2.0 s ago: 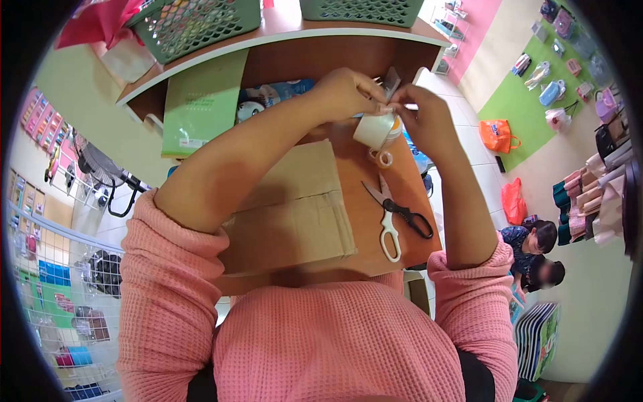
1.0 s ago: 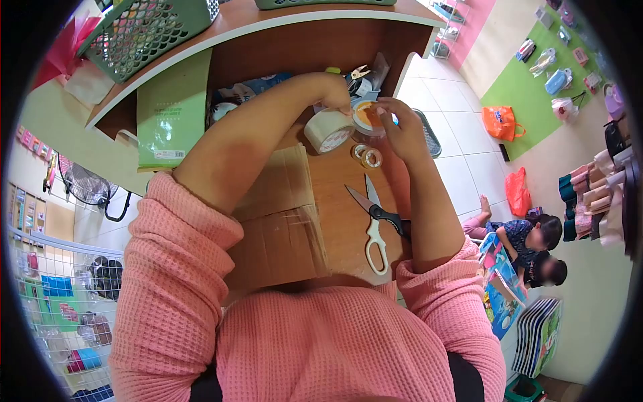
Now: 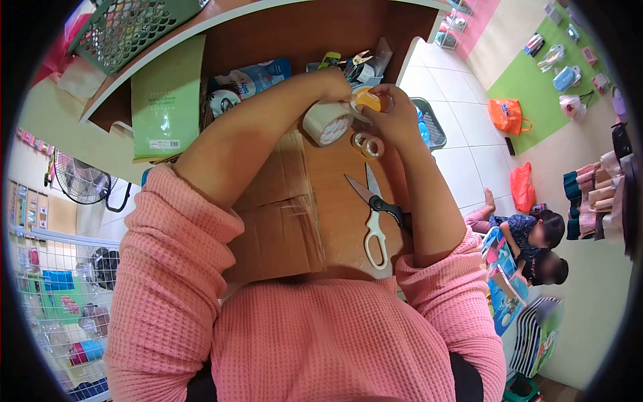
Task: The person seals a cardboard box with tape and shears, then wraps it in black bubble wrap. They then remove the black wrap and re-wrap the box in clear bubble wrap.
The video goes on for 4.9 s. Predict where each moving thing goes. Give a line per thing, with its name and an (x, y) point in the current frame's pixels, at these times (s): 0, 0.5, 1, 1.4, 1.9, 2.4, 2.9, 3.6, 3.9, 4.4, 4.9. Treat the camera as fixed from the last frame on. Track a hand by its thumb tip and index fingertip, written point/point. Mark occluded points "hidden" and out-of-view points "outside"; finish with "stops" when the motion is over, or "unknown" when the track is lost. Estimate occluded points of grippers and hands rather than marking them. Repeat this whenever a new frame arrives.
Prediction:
large roll of clear packing tape: (328, 123) (328, 122) (340, 118) stops
taped brown cardboard box: (273, 209) (273, 209) (273, 209) (260, 209) (267, 205) (275, 181) (269, 183) stops
pair of small tape rolls: (368, 145) (368, 145) (368, 145) (368, 145) (368, 145) (368, 145) (368, 145) (364, 143) (384, 124) (376, 148) (385, 137)
left hand: (353, 107)/(336, 98) (352, 96)/(328, 95) (203, 203)/(211, 165) (200, 282)/(178, 219) (189, 274)/(179, 213) (206, 233)/(188, 189) (234, 263)/(204, 198) (251, 248)/(235, 192) stops
right hand: (361, 109)/(375, 93) (363, 109)/(375, 94) (374, 101)/(380, 91) (271, 234)/(244, 182) (311, 232)/(316, 171) (329, 187)/(325, 152) (378, 269)/(395, 225) (369, 158)/(371, 147) (399, 135)/(394, 129) (392, 156)/(385, 149) (386, 157)/(385, 145)

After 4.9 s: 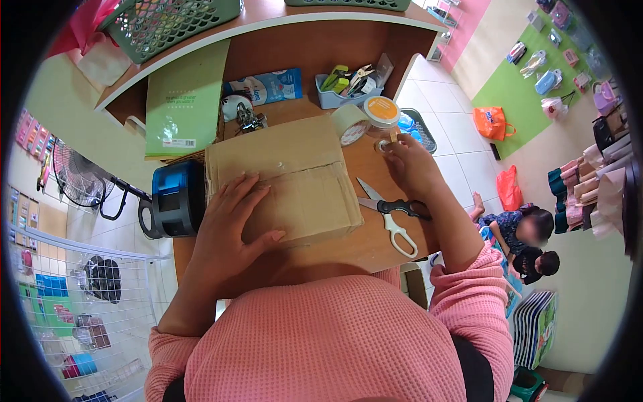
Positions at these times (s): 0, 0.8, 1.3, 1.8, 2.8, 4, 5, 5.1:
shears with black and white handles: (389, 212) (405, 223) (438, 162) (380, 107) stops
right hand: (391, 158)/(389, 148) (407, 263)/(424, 217) (446, 202)/(463, 156) (398, 127)/(391, 99) (424, 230)/(431, 226) (406, 240)/(420, 232) (414, 229)/(417, 234) (410, 234)/(415, 237)

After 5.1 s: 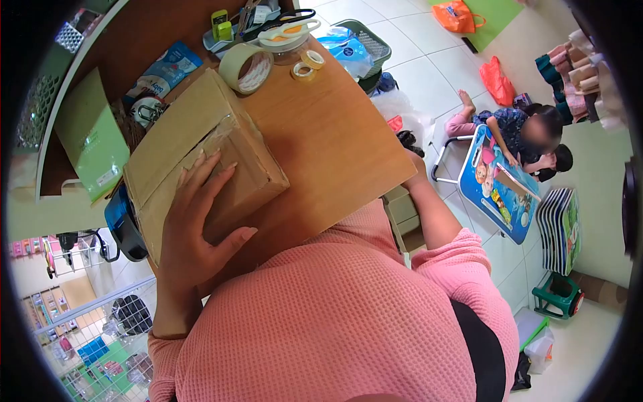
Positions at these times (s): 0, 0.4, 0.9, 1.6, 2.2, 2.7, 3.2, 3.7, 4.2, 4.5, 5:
black bubble wrap sheet: hidden (412, 136) (427, 111) (416, 81) (285, 101) (215, 158) (93, 132) (164, 188) (156, 190) (236, 143) (192, 177)
left hand: (254, 235)/(231, 170) (243, 231)/(229, 157) (324, 132)/(320, 66) (373, 84)/(388, 62) (218, 149)/(228, 90) (129, 223)/(218, 157) (79, 244)/(107, 185) (102, 253)/(126, 210) (86, 280)/(86, 239) (79, 283)/(81, 225) (213, 297)/(169, 255)
right hand: (387, 156)/(395, 158) (409, 153)/(412, 140) (443, 98)/(455, 92) (462, 90)/(497, 59) (400, 56)/(391, 35) (274, 53)/(297, 44) (333, 10)/(332, 5) (317, 29)/(319, 16) (382, 15)/(379, 11) (376, 18)/(376, 10) (267, 216)/(238, 212)

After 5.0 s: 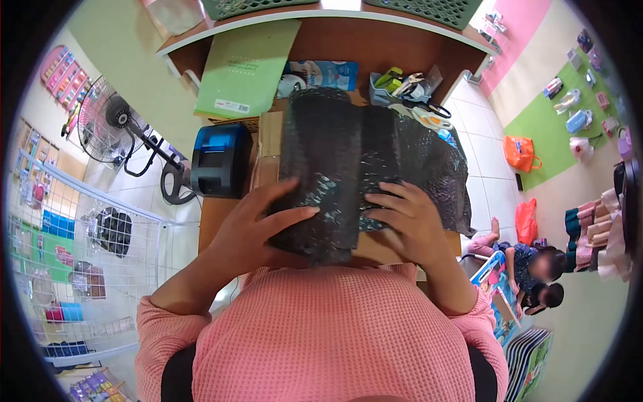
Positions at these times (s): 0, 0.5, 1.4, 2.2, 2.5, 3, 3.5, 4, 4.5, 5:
black bubble wrap sheet: (362, 171) (291, 163) (290, 153) (320, 90) (303, 85) (296, 76) (286, 51) (224, 102) (251, 193) (264, 226)
left hand: (298, 264)/(309, 207) (175, 206)/(183, 188) (177, 191)/(159, 163) (112, 98)/(116, 98) (106, 104)/(107, 94) (142, 99)/(141, 66) (122, 57)/(126, 33) unknown
right hand: (383, 229)/(372, 214) (408, 219)/(395, 209) (409, 206)/(385, 182) (555, 89)/(553, 90) (557, 109)/(551, 110) (569, 124)/(561, 125) (570, 138)/(560, 136) (507, 278)/(476, 234) (375, 234)/(397, 160) (380, 218)/(376, 196)

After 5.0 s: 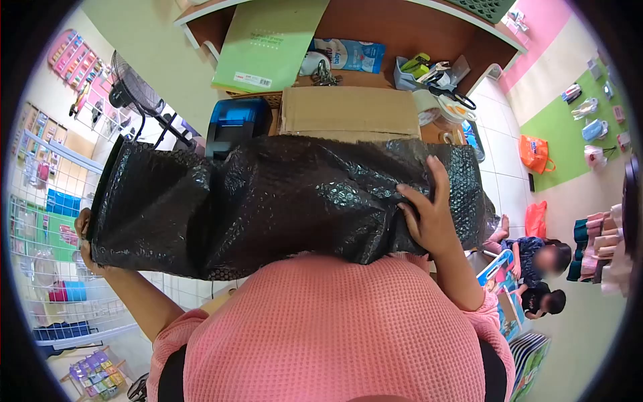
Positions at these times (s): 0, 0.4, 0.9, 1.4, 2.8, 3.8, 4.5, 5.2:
black bubble wrap sheet: (286, 206) (311, 207) (336, 203) (321, 208) (412, 180) (340, 216) (342, 257) (340, 235)
left hand: (86, 248)/(82, 209) (117, 228)/(127, 195) (280, 217)/(265, 157) (202, 216)/(191, 187) (88, 74)/(85, 53) (52, 119)/(71, 115) (120, 68)/(126, 52) (425, 224)/(406, 98)
right hand: (404, 205)/(404, 181) (391, 219)/(401, 182) (394, 234)/(440, 164) (471, 209)/(470, 147) (548, 212)/(555, 209) (499, 222)/(510, 218) (463, 278)/(465, 270) (428, 268)/(426, 268)

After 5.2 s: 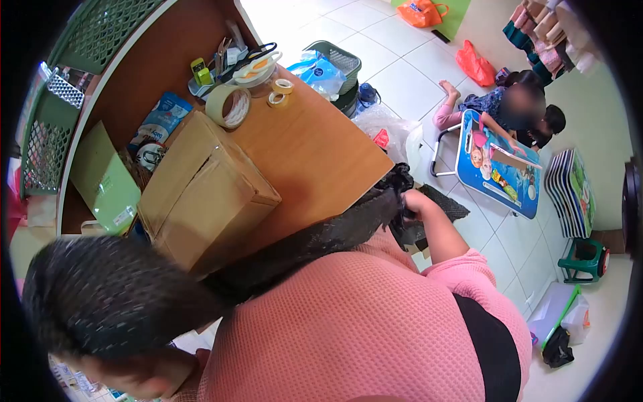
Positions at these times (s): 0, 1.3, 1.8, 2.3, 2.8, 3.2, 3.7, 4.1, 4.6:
black bubble wrap sheet: (241, 276) (113, 228) (81, 254) (72, 191) (169, 78) (137, 132) (250, 73) (304, 69) (484, 128)
left hand: (158, 301)/(91, 240) (45, 200)/(34, 142) unknown

